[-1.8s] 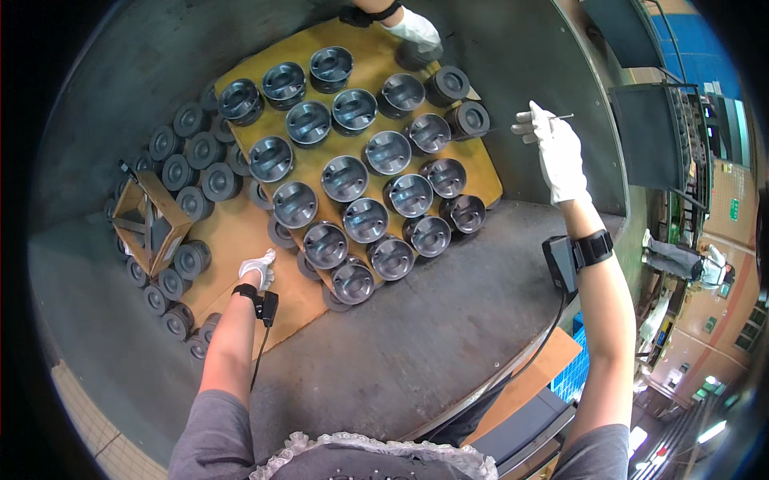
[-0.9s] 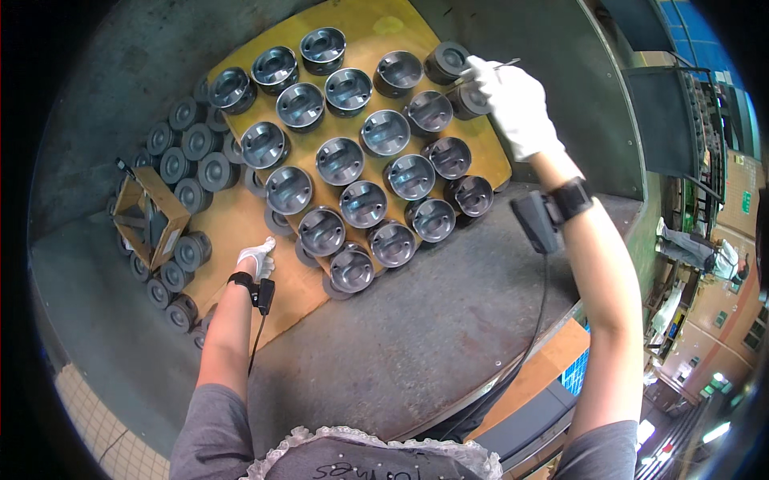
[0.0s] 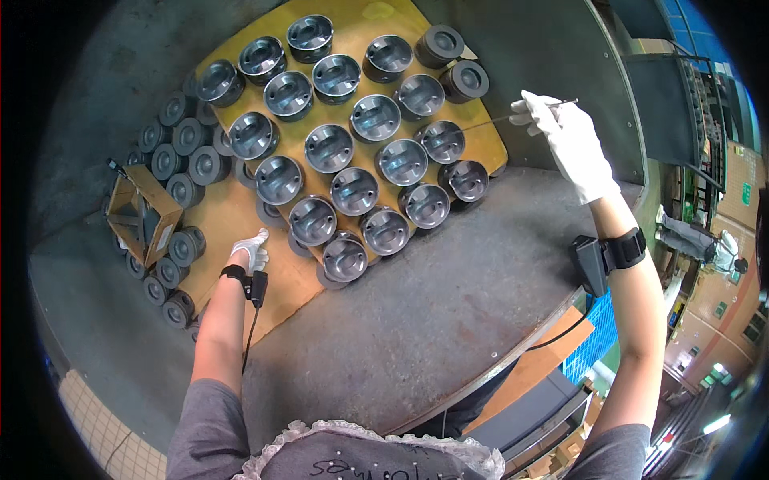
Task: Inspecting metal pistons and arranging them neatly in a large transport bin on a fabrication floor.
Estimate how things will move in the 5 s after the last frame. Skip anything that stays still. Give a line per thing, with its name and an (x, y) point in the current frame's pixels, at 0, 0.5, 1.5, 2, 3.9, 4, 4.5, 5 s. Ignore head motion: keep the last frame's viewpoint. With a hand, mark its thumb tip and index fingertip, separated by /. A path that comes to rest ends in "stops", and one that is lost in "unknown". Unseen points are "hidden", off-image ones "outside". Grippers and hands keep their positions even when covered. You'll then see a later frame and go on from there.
thin metal rod: (507, 118) (523, 133) (529, 184) (503, 180) hidden hidden hidden hidden
left hand: (267, 230)/(262, 249) (266, 229)/(262, 250) (264, 228)/(260, 249) (265, 228)/(261, 250) (150, 207)/(147, 211) (150, 220)/(138, 219) (271, 312)/(261, 297) (251, 177)/(239, 163)
right hand: (525, 106)/(516, 107) (539, 125)/(530, 122) (543, 190)/(539, 187) (521, 184)/(517, 178) (375, 329)/(362, 314) (376, 307)/(357, 288) (337, 240)/(327, 235) (327, 242)/(328, 232)

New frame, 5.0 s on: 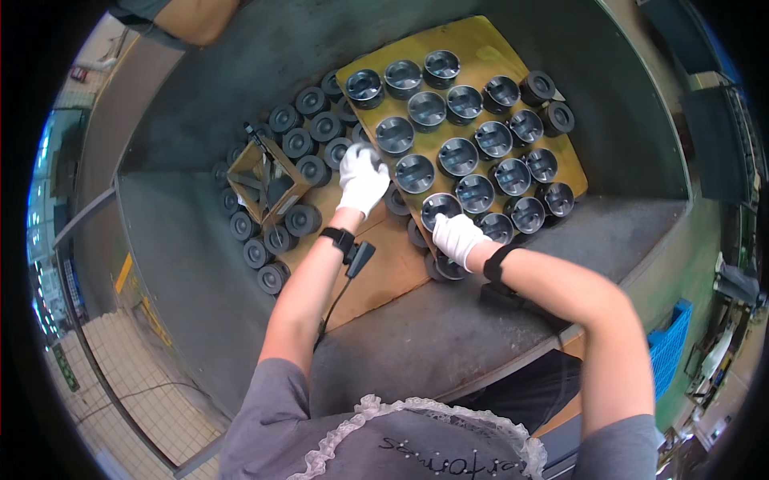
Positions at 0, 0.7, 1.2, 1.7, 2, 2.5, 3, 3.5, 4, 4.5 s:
pair of metal pistons: (446, 235) (597, 472) outside (509, 435) (513, 433) (509, 432) (521, 442) (562, 427) hidden hidden
pair of metal pistons: (405, 155) (388, 170) (404, 69) (643, 468) (591, 448) (565, 408) (570, 432) stops
left hand: (383, 168)/(373, 156) (476, 77)/(479, 75) (582, 98)/(594, 90) (647, 471)/(646, 471) (593, 447)/(593, 446) (566, 408)/(567, 407) (591, 448)/(596, 441) (595, 448)/(597, 443) (600, 446)/(605, 440) (524, 327)/(506, 277)
right hand: (443, 232)/(444, 225) outside/(594, 470) outside (518, 435)/(517, 433) (519, 438)/(517, 431) (520, 437)/(511, 428) (527, 445)/(524, 442) (568, 428)/(567, 427) (598, 444)/(608, 442) (607, 448)/(627, 433)

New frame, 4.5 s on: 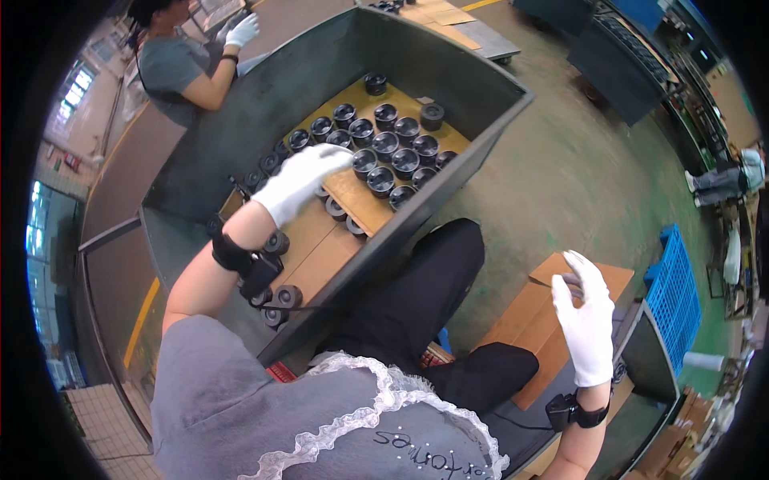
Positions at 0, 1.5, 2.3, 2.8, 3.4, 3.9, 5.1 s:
pair of metal pistons: (392, 190) (392, 190) (412, 197) (369, 135) (622, 428) (530, 431) (521, 429)
pair of metal pistons: hidden (351, 144) (367, 166) (342, 172) (298, 149) (597, 184) (564, 393)
left hand: (351, 162)/(350, 160) (279, 117)/(278, 118) (373, 165)/(365, 160) (336, 154)/(339, 166) (311, 148)/(310, 147) (605, 181)/(617, 181) (607, 402)/(604, 392)
right hand: (560, 283)/(572, 256) (395, 167)/(389, 167) (409, 201)/(405, 190) (379, 145)/(367, 143) (618, 437)/(625, 426) (530, 431)/(530, 430) (520, 426)/(520, 427)

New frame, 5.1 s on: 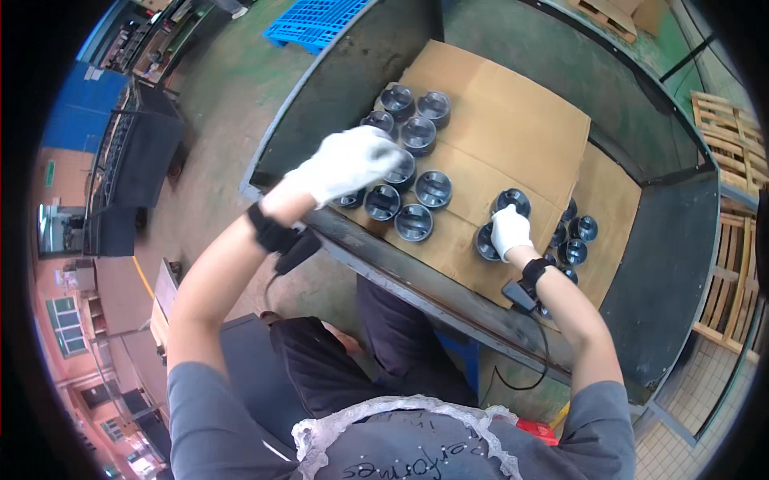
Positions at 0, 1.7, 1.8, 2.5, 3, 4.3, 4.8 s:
pair of metal pistons: (502, 223) (446, 140) (446, 140) (446, 140) (446, 140) (458, 138) (457, 139)
left hand: (397, 160)/(390, 161) (307, 161)/(306, 170) stops
right hand: (499, 222)/(504, 215) (390, 190)/(393, 184) (390, 190)/(392, 184) (425, 207)/(428, 203) (422, 207)/(429, 200) (445, 160)/(447, 156) (449, 158)/(445, 155)

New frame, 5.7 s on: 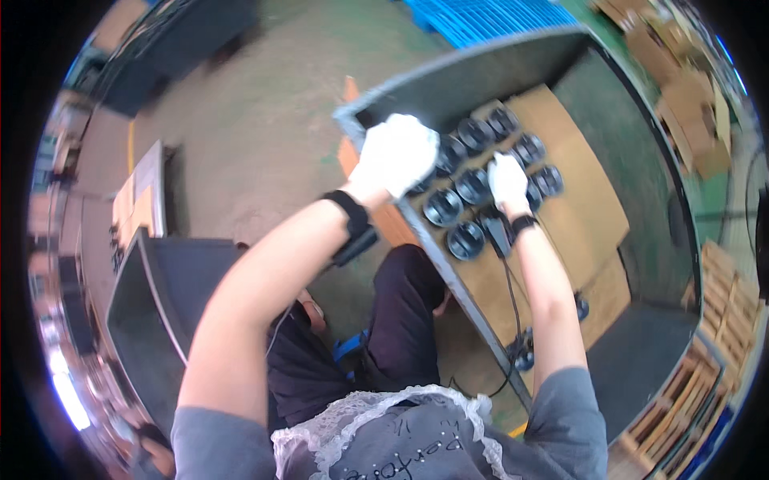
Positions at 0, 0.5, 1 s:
left hand: (434, 142)/(422, 150) (334, 259)/(320, 240) (256, 416)/(245, 408)
right hand: (497, 165)/(497, 162) (428, 267)/(416, 240) (227, 397)/(223, 377)

